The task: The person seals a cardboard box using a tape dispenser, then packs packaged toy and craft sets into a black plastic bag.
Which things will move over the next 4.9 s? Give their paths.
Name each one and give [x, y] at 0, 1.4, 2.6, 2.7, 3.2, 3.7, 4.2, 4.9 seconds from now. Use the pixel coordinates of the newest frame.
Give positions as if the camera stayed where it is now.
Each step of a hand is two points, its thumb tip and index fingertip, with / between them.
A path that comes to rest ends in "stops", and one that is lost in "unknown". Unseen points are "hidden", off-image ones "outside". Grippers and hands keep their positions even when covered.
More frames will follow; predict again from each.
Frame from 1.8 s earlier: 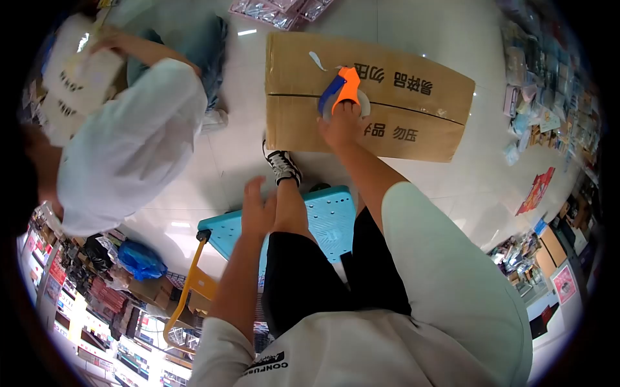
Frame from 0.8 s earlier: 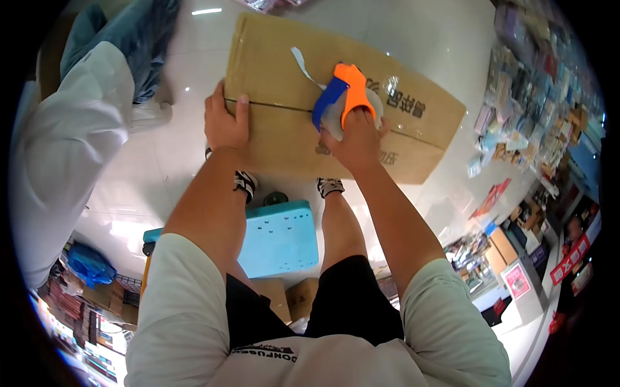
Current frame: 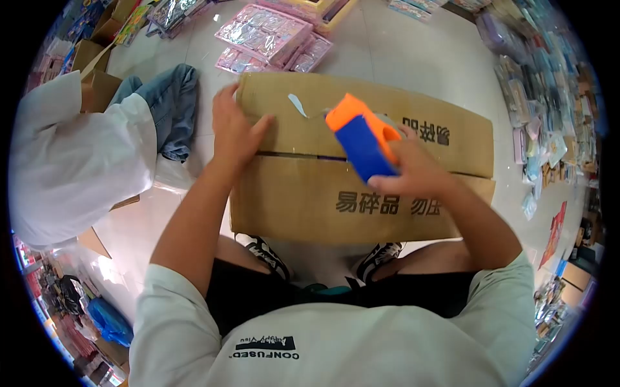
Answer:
blue and orange tape dispenser: [366, 140] [372, 212] [426, 214] [426, 221] [411, 243] [335, 167] [274, 157] [279, 165]
cardboard box with printed Chinese characters: [363, 163] [361, 140] stops
left hand: [269, 109]/[236, 83] [302, 156]/[331, 163] [343, 157]/[379, 160] [340, 178]/[376, 173] [319, 205]/[346, 183] [187, 140]/[187, 145] [216, 147]/[218, 148] [223, 121]/[221, 112]
right hand: [376, 182]/[383, 155] [426, 224]/[374, 197] [455, 247]/[421, 191] [454, 258]/[418, 196] [448, 275]/[408, 219] [353, 160]/[349, 154] [286, 150]/[301, 155] [278, 160]/[303, 163]

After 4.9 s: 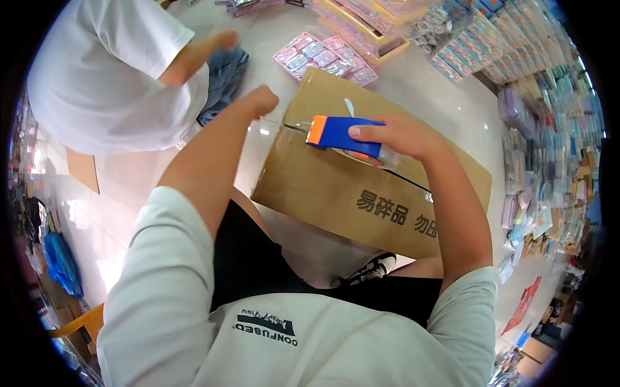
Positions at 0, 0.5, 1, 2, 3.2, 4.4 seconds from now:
blue and orange tape dispenser: [351, 138] [364, 158] [366, 153] [482, 209] [496, 220] [487, 223]
left hand: [274, 104]/[272, 96] [280, 157]/[308, 107] [286, 159]/[318, 122] [288, 158]/[317, 118] [417, 217]/[439, 164] [421, 215]/[437, 166]
right hand: [353, 133]/[361, 148] [366, 145]/[363, 140] [363, 145]/[368, 136] [492, 211]/[488, 205] [504, 226]/[498, 217] [485, 223]/[490, 219]

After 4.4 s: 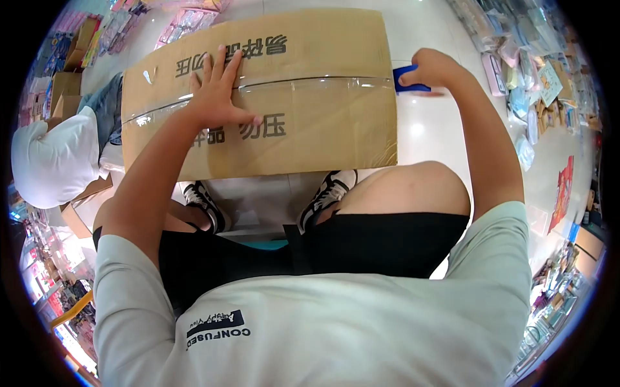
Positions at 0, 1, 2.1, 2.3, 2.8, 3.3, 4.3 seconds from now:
blue and orange tape dispenser: [415, 80] [419, 108] [449, 111] [461, 64] [119, 79] [128, 82] [134, 77]
left hand: [255, 118]/[237, 53] [155, 103]/[125, 107] [275, 111]/[274, 64] [180, 90]/[165, 63] [72, 102]/[115, 89] [90, 94]/[113, 93] [106, 92]/[121, 89]
right hand: [406, 82]/[422, 74] [404, 93]/[427, 102] [451, 96]/[462, 117] [466, 60]/[472, 79] [99, 67]/[135, 57] [113, 71]/[141, 65] [127, 82]/[148, 63]

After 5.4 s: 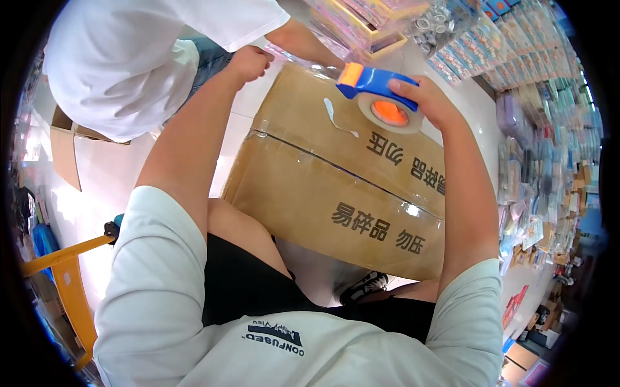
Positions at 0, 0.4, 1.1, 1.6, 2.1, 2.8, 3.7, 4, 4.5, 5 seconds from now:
blue and orange tape dispenser: [383, 96] [385, 85] [502, 191] [497, 214] [476, 247] [476, 253] [482, 267] [476, 275] [470, 269] [465, 259]
cardboard box with printed Chinese characters: [351, 173] [351, 173] [351, 173] [351, 173] [351, 173] [351, 173] [377, 162] [384, 154] [367, 145] [366, 148]
left hand: [271, 58]/[270, 63] [286, 77]/[284, 81] [313, 54]/[307, 46] [334, 81]/[320, 68] [461, 165]/[451, 153] [474, 243]/[481, 226] [451, 260]/[468, 245] [463, 244]/[477, 225] [301, 178]/[266, 141] [283, 198]/[291, 192]
right hand: [391, 85]/[389, 91] [388, 80]/[391, 82] [509, 190]/[504, 189] [506, 210]/[497, 211] [488, 241]/[479, 245] [489, 247]/[480, 250] [498, 262]/[486, 266] [492, 270]/[481, 272] [485, 261]/[475, 268] [479, 255]/[468, 257]

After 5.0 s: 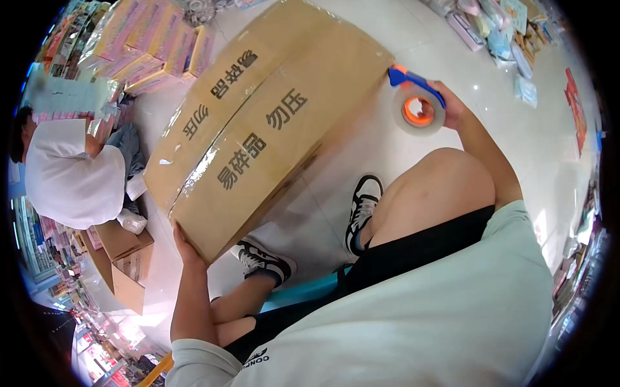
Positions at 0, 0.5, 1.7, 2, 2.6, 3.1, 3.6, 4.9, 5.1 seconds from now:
blue and orange tape dispenser: [418, 102] [384, 29] [408, 159] [407, 159] [381, 243] [337, 289] [317, 284] [213, 266] [178, 261]
cardboard box with printed Chinese characters: [257, 116] [269, 96] [282, 85] [282, 87] [279, 100] [249, 156] stops
left hand: [175, 223]/[191, 213] [260, 203]/[293, 193] [221, 195]/[203, 165] [202, 177]/[225, 173] [213, 174]/[220, 176] [241, 215]/[233, 202] [317, 320]/[298, 289] [217, 284]/[202, 269] [180, 276]/[168, 264]
right hand: [429, 80]/[420, 96] [391, 8]/[381, 14] [425, 124]/[413, 152] [423, 124]/[410, 155] [406, 221]/[384, 235] [361, 277]/[341, 284] [344, 268]/[316, 272] [333, 254]/[340, 247] [358, 223]/[365, 217]

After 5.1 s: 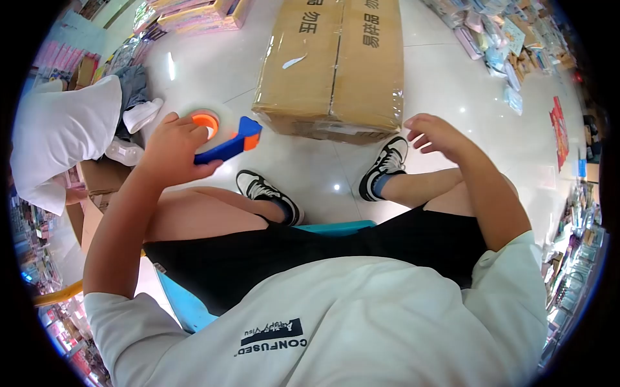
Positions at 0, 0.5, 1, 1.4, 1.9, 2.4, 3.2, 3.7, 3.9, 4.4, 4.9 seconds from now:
blue and orange tape dispenser: [219, 138] [195, 118] [227, 90] [230, 102] [228, 104] [197, 71] [213, 89] [209, 97] [211, 96] [213, 63] [254, 3]
cardboard box with printed Chinese characters: [337, 50] [337, 50] [337, 50] [337, 50] [321, 54] [315, 50] [338, 39] [343, 28] stops
left hand: [213, 161]/[203, 141] [190, 136]/[180, 124] [223, 102]/[216, 90] [233, 113]/[221, 105] [231, 116]/[217, 110] [206, 75]/[192, 88] [218, 89]/[200, 98] [213, 97]/[195, 106] [214, 96]/[197, 105] [216, 66]/[200, 69] [263, 11]/[243, 15]
right hand: [409, 123]/[408, 129] [399, 119]/[402, 121] [405, 102]/[406, 105] [363, 85]/[380, 63] [335, 113]/[339, 79] [285, 103]/[291, 69] [251, 125]/[247, 107] [304, 104]/[301, 73] [348, 100]/[346, 68] [383, 68]/[398, 50] [382, 18]/[399, 13]

